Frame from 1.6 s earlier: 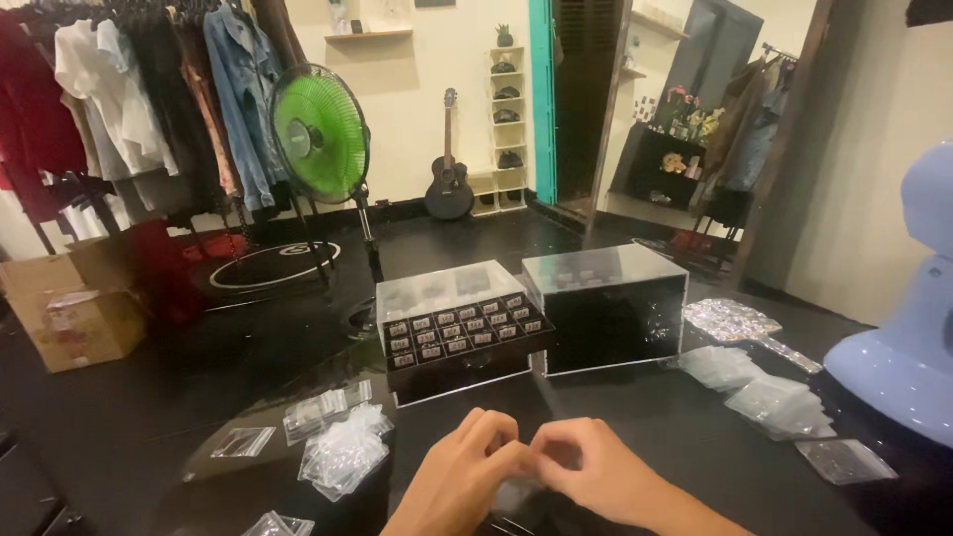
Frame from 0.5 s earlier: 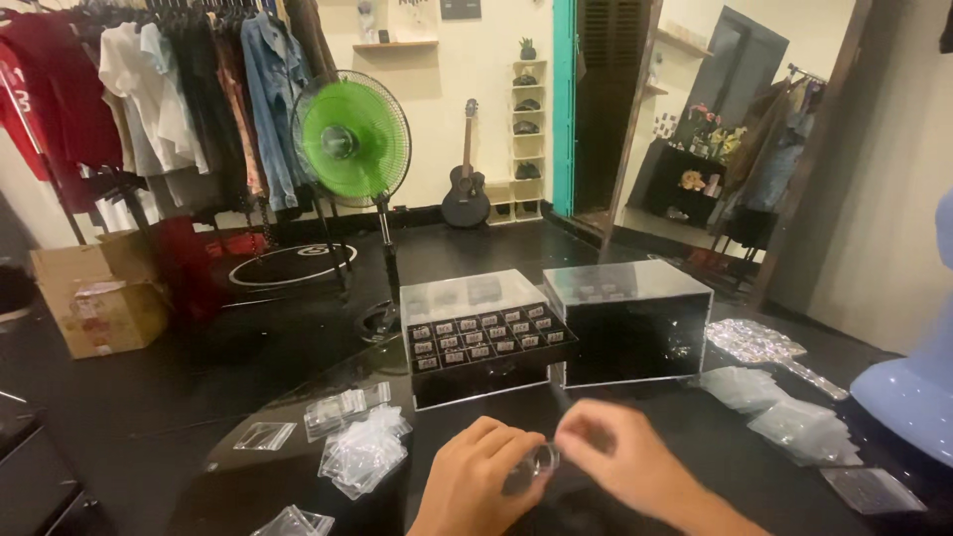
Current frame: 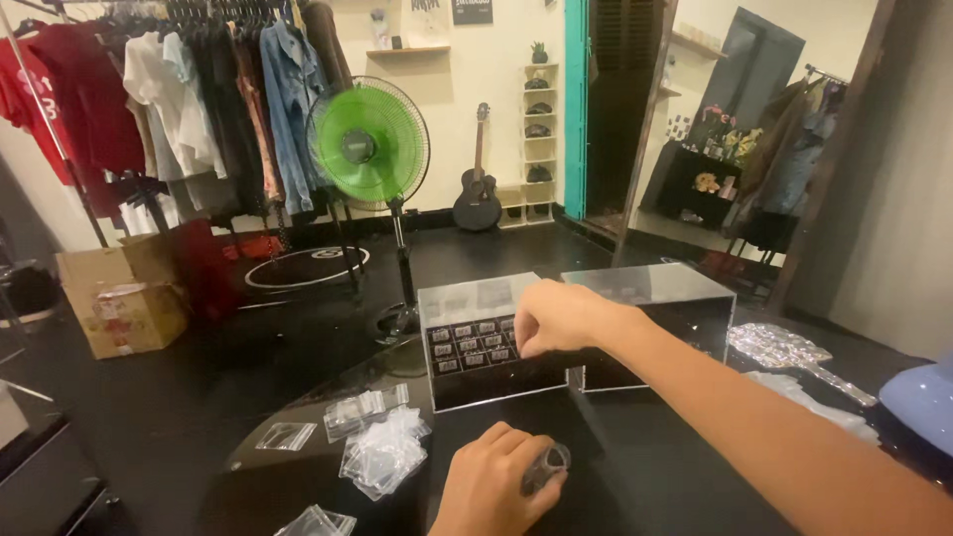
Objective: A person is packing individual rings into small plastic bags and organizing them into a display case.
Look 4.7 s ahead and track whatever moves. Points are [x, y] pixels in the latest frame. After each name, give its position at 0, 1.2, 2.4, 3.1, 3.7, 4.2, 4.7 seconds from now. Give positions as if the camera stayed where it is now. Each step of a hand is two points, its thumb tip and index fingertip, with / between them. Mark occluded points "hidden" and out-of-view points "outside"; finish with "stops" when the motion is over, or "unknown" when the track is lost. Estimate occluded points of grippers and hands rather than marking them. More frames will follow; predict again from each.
small clear zip bag: [546, 465] [539, 463] [562, 479] stops
left hand: [557, 473]/[549, 454] [552, 471]/[537, 460] [557, 464]/[553, 463] [552, 462]/[544, 475] [555, 473]/[549, 470] [547, 462]/[547, 459] [547, 470]/[549, 469]
right hand: [528, 352]/[529, 357] [527, 347]/[532, 353] [564, 458]/[563, 470] [563, 460]/[566, 469] [563, 463]/[562, 473] [569, 455]/[572, 464] [563, 462]/[564, 467]

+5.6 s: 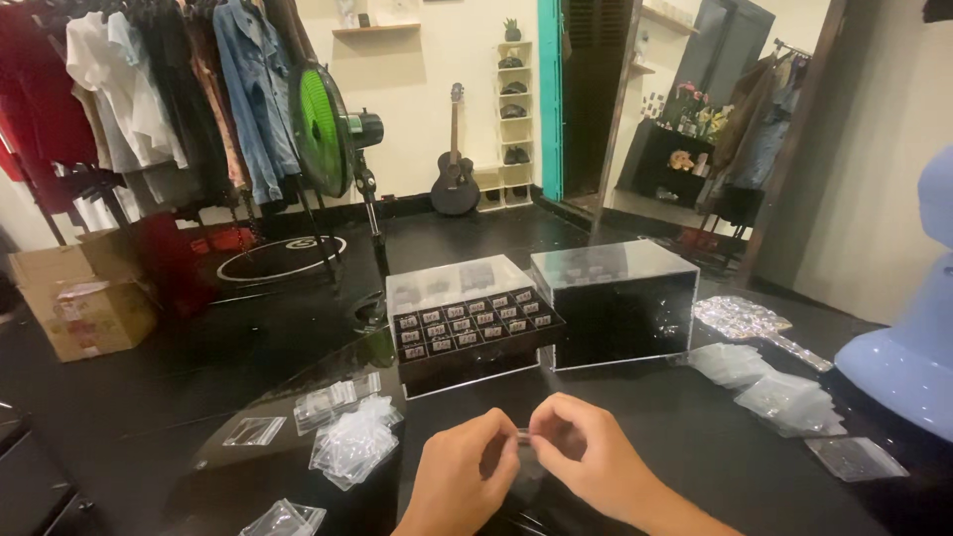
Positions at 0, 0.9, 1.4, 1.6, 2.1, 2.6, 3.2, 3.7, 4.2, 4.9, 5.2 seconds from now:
small clear zip bag: [526, 456] [528, 467] [529, 466] [573, 409] [713, 354] hidden hidden hidden hidden hidden hidden
small clear zip bag: hidden hidden hidden hidden hidden hidden [341, 399] [513, 475] [523, 491] [529, 448] [522, 456]
left hand: [511, 447]/[508, 456] [522, 451]/[514, 463] [523, 452]/[515, 455] [515, 439]/[519, 411] [508, 453]/[511, 449] [364, 426]/[346, 409] [326, 410]/[332, 401] [506, 451]/[514, 454] [518, 465]/[523, 459] [527, 469]/[525, 424] [527, 456]/[520, 434]
right hand: [535, 441]/[536, 446] [537, 446]/[540, 452] [541, 447]/[544, 452] [582, 390]/[582, 398] [723, 334]/[735, 339] [653, 342]/[661, 350] [602, 383]/[605, 391] [517, 455]/[528, 471] [540, 459]/[547, 468] [537, 447]/[552, 458] [531, 437]/[548, 450]

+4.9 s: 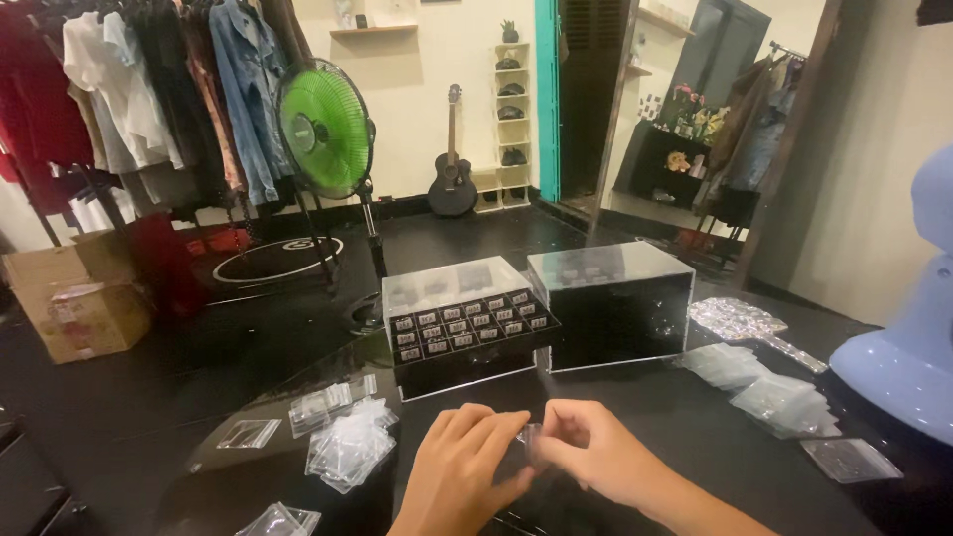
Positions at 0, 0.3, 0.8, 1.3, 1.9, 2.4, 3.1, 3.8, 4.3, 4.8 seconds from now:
small clear zip bag: [527, 447] [520, 455] [510, 446] [503, 446] [504, 444] [503, 444] [499, 435] [520, 457] [522, 471] [519, 453]
left hand: [525, 467]/[523, 422] [525, 455]/[518, 432] [519, 450]/[500, 443] [514, 450]/[494, 448] [514, 447]/[491, 450] [514, 448]/[491, 449] [513, 445]/[496, 436] [517, 444]/[508, 439] [516, 446]/[503, 467] [508, 435]/[506, 442]
right hand: [535, 445]/[550, 456] [529, 435]/[546, 448] [489, 322]/[488, 325] [488, 323]/[484, 324] [476, 320]/[481, 312] [501, 328]/[497, 338] [512, 422]/[520, 426] [525, 429]/[522, 441] [522, 444]/[525, 455] [524, 429]/[526, 439]

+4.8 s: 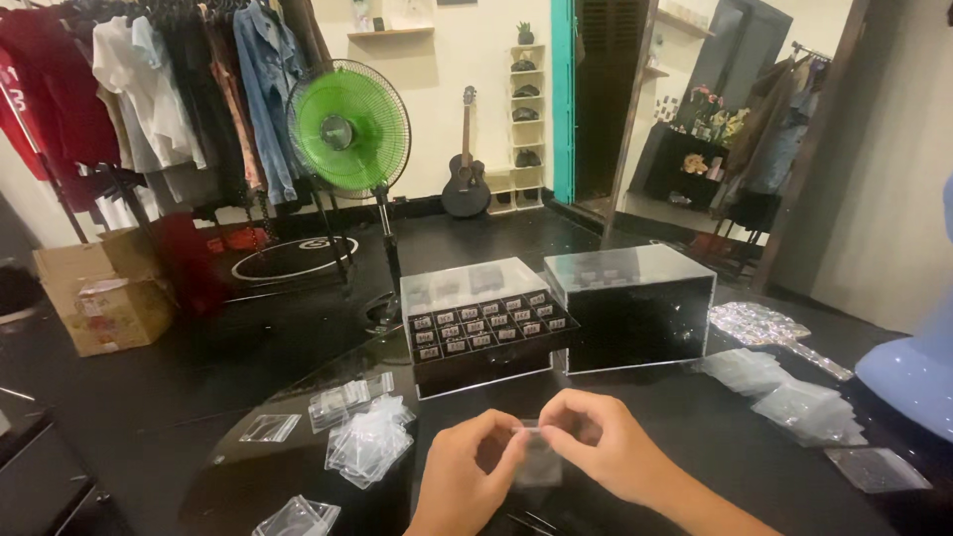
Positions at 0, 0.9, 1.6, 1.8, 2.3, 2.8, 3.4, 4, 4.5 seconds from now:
small clear zip bag: [538, 454] [536, 454] [535, 462] [536, 462] [543, 471] [689, 346] hidden hidden hidden
left hand: [527, 436]/[525, 442] [520, 438]/[526, 440] [524, 445]/[526, 451] [523, 445]/[529, 446] [529, 450]/[529, 453] [513, 444]/[519, 434] [477, 440]/[464, 459] [367, 439]/[347, 422] [437, 414]/[435, 427]
right hand: [542, 430]/[545, 441] [548, 432]/[553, 443] [542, 441]/[532, 443] [545, 438]/[541, 446] [552, 445]/[555, 455] [697, 324]/[701, 331] [720, 328]/[719, 344] [622, 397]/[623, 404] [556, 430]/[558, 433]

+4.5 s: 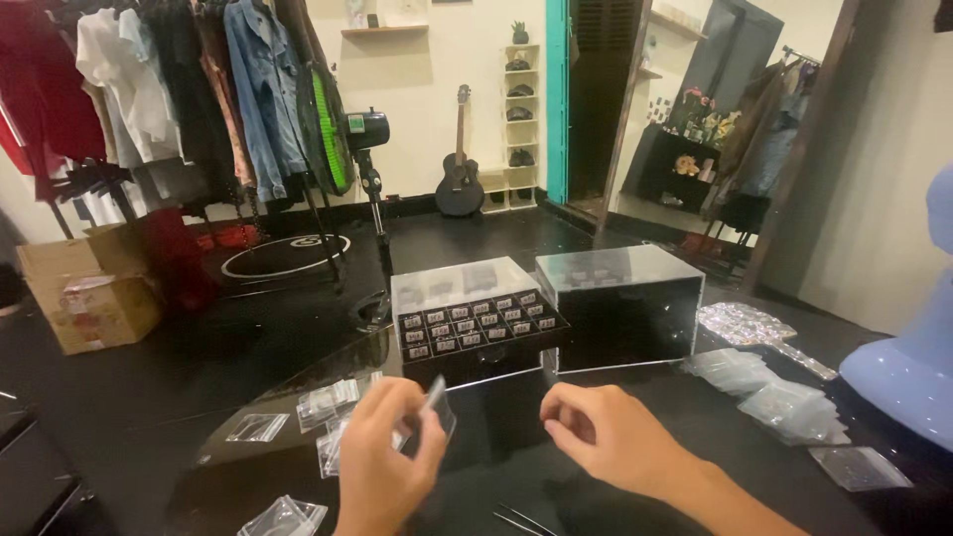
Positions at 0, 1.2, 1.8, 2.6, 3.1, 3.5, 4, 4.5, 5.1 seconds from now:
small clear zip bag: [433, 409] [522, 469] [530, 469] [534, 460] [534, 450] [524, 452] [518, 440] stops
left hand: [430, 413]/[428, 426] [518, 442]/[523, 441] [497, 452]/[538, 450] [561, 488]/[538, 448] [547, 473]/[535, 426] [544, 460]/[540, 431] [531, 453]/[520, 435] stops
right hand: [549, 430]/[551, 433] [537, 444]/[539, 453] [544, 440]/[552, 450] [535, 440]/[546, 458] [538, 442]/[560, 455] [537, 438]/[555, 457] [536, 364]/[540, 374] [507, 336]/[505, 341] [495, 333]/[501, 331]

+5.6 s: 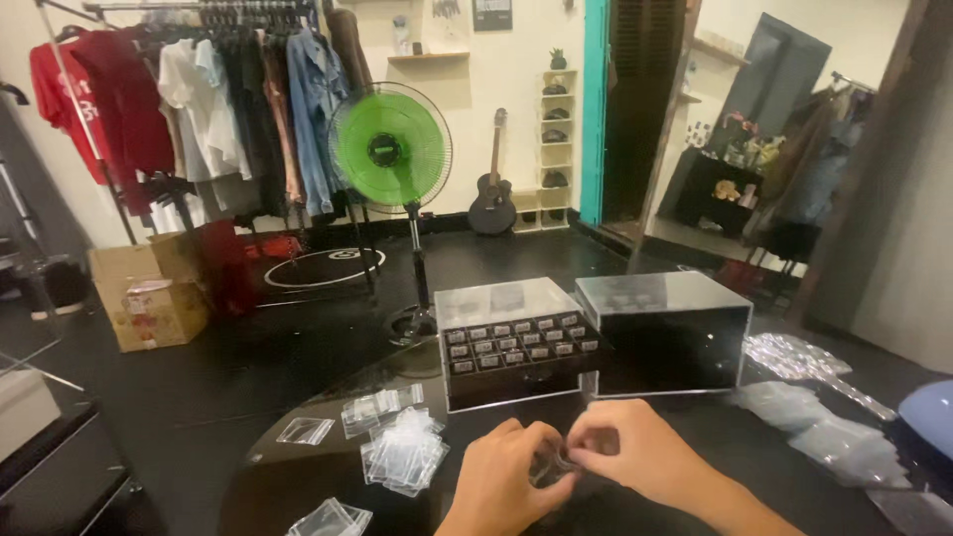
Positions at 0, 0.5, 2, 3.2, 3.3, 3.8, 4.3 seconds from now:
small clear zip bag: [552, 465] [571, 473] [571, 478] [568, 477] [566, 478] [567, 471] [572, 472]
left hand: [573, 481]/[556, 452] [582, 465]/[568, 450] [566, 462]/[557, 464] [568, 462]/[561, 459] [565, 459]/[559, 462] [566, 454]/[562, 451] [564, 449]/[567, 452]

